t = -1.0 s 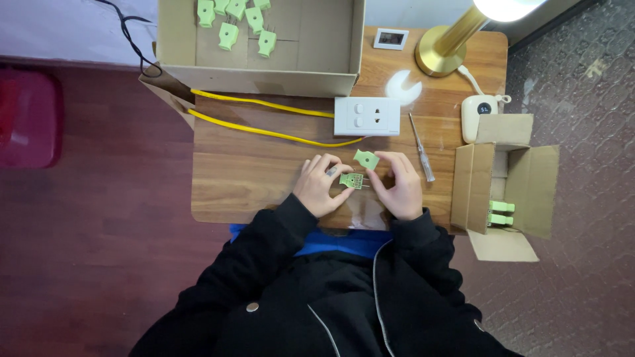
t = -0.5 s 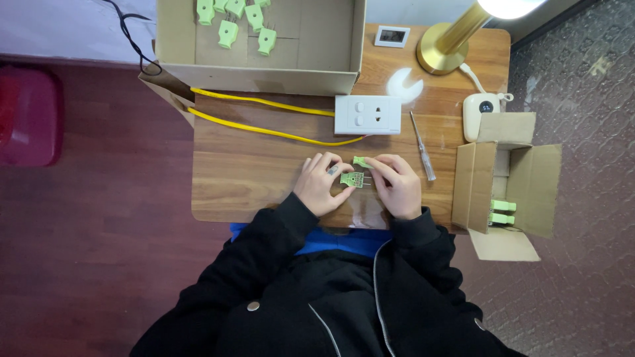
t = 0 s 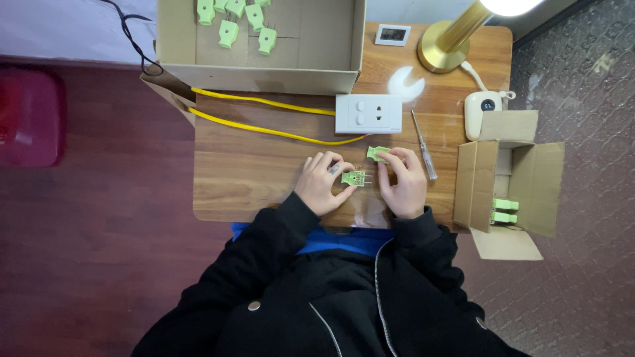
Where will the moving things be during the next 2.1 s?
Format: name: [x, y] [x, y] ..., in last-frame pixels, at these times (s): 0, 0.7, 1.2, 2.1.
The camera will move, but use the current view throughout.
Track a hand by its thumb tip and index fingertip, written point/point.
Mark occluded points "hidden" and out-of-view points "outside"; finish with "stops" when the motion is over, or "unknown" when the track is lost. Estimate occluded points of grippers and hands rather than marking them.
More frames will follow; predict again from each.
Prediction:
metal plug prong: [366, 176] [364, 175] [365, 175] [375, 160]
right hand: [382, 161]/[379, 154] [367, 175]/[365, 172] [369, 174]/[369, 176] [382, 164]/[381, 165]

